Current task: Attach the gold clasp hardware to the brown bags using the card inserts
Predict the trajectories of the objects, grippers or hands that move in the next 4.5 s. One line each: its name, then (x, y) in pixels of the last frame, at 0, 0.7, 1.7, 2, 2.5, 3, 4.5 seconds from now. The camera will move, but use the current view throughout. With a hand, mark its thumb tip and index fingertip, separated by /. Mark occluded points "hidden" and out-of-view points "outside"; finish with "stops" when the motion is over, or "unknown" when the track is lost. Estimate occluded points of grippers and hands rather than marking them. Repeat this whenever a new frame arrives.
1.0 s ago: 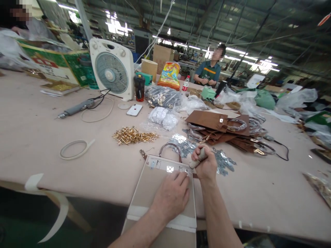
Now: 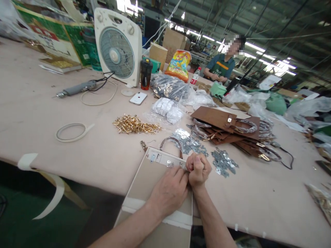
grey cylindrical hand tool: (193, 165) (202, 178) (191, 170) (188, 176) (198, 168) (197, 166) (176, 157)
bag panel with beige card backing and handle: (159, 195) (161, 196) (161, 197) (161, 196) (164, 204) (164, 201) (161, 196)
left hand: (189, 185)/(190, 179) (193, 182)/(190, 163) (192, 182)/(187, 162) (192, 183)/(187, 162) (172, 170)/(174, 156) (171, 169)/(174, 162) (168, 167)/(170, 163)
right hand: (197, 157)/(194, 168) (217, 169)/(208, 179) (199, 152)/(198, 167) (203, 154)/(201, 167) (207, 155)/(202, 161) (209, 155)/(201, 159) (185, 140)/(184, 151)

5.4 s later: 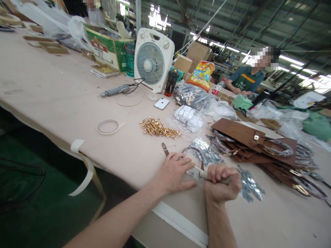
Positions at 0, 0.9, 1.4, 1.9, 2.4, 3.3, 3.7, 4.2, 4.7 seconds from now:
grey cylindrical hand tool: (213, 177) (199, 172) (205, 175) (202, 175) (196, 171) (194, 172) (195, 170) (200, 171) (199, 162)
left hand: (196, 185)/(197, 166) (194, 182)/(195, 172) (197, 186)/(196, 167) (196, 185)/(195, 167) (194, 183)/(194, 169) (195, 185)/(194, 169) (196, 184)/(194, 170) (197, 184)/(195, 168) (191, 177)/(192, 164)
right hand: (235, 172)/(224, 179) (209, 169)/(201, 177) (226, 165)/(217, 176) (217, 165)/(210, 177) (206, 163)/(200, 175) (209, 160)/(205, 175) (211, 156)/(207, 172) (212, 155)/(208, 168) (212, 146)/(207, 157)

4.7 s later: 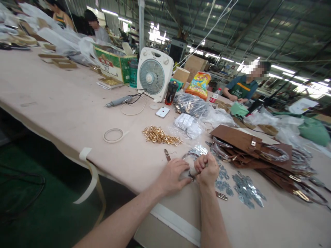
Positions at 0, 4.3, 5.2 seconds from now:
grey cylindrical hand tool: (199, 167) hidden (191, 177)
bag panel with beige card backing and handle: (179, 207) (175, 201) (176, 209)
left hand: (192, 182)/(192, 170) (197, 194)/(192, 178) (192, 184)/(190, 177)

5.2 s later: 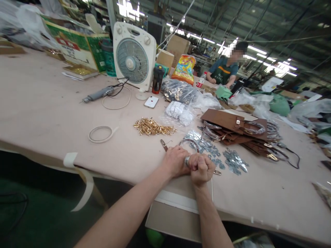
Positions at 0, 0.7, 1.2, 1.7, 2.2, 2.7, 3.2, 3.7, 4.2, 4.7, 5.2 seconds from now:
grey cylindrical hand tool: (192, 162) (197, 158) (193, 158) (194, 155) (209, 173) (200, 179) (189, 154) (181, 146) (178, 147) (175, 153) (180, 156)
left hand: (192, 167)/(189, 161) (196, 170)/(189, 158) (194, 169)/(188, 158) (194, 168)/(188, 157) (196, 171)/(189, 155) (177, 165)/(176, 147) (171, 158)/(172, 149) stops
right hand: (201, 157)/(197, 168) (208, 142)/(204, 153) (201, 144)/(199, 156) (199, 141)/(198, 154) (220, 159)/(217, 170) (210, 168)/(207, 178) (197, 140)/(194, 150) (188, 130)/(186, 139) (184, 131)/(182, 140) (173, 146)/(173, 155) (191, 145)/(187, 155)

